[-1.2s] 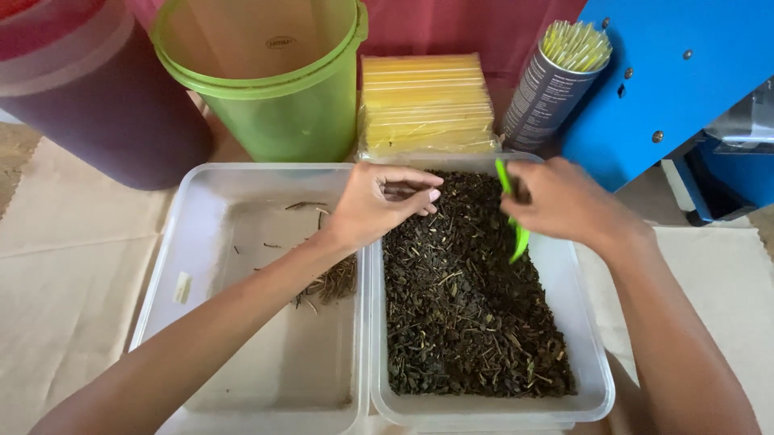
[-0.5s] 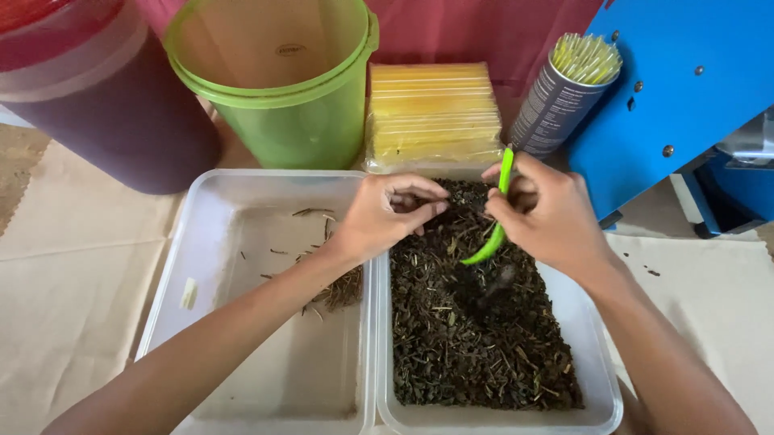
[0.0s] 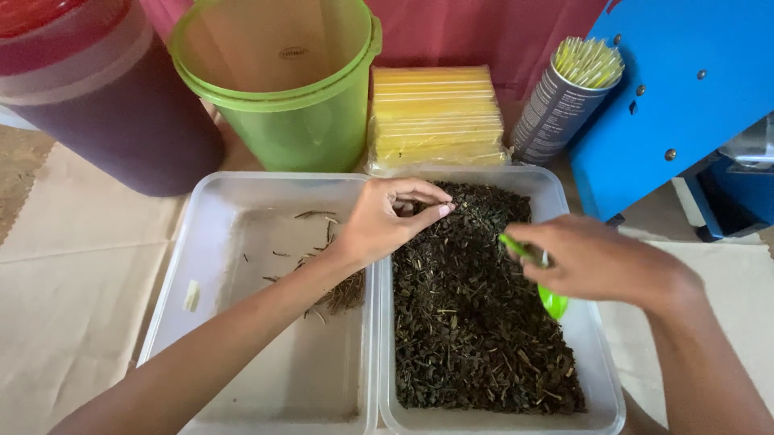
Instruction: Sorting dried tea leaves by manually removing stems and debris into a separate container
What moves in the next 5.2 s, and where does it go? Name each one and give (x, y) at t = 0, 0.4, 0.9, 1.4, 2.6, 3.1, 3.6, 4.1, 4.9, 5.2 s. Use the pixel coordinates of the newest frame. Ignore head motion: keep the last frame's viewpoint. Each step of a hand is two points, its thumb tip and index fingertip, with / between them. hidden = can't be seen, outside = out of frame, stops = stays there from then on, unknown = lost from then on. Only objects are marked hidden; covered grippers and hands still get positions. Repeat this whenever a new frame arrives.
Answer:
green plastic spoon: (541, 278) (534, 340) (490, 294) (495, 226) (469, 346) (466, 303) (489, 243) (506, 229) (533, 210) (518, 217)
left hand: (449, 211)/(453, 200) (449, 213)/(452, 203) (443, 206)/(450, 196) (442, 202)/(446, 189) stops
right hand: (528, 270)/(517, 270) (509, 330)/(500, 315) (475, 278)/(469, 244) (498, 199)/(517, 181) (469, 351)/(451, 350) (478, 307)/(459, 301) (500, 243)/(488, 237) (514, 219)/(515, 179) (545, 202)/(524, 129) (517, 203)/(505, 145)

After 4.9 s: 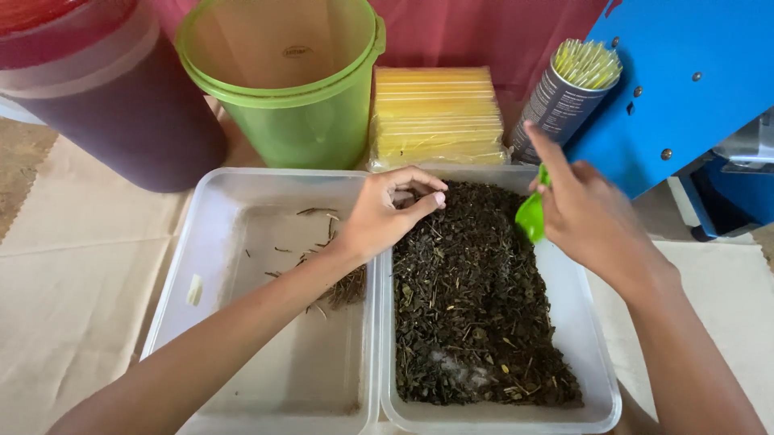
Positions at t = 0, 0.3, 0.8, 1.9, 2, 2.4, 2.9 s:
green plastic spoon: (535, 207) (520, 213) (518, 200) stops
left hand: (446, 201)/(447, 189) (445, 198)/(445, 186) (434, 185)/(430, 181) (440, 194)/(443, 183) stops
right hand: (546, 199)/(525, 127) (519, 200)/(507, 144) (452, 255)/(437, 236) (476, 208)/(463, 203) (479, 211)/(464, 203) (487, 203)/(470, 193) (480, 208)/(479, 194)

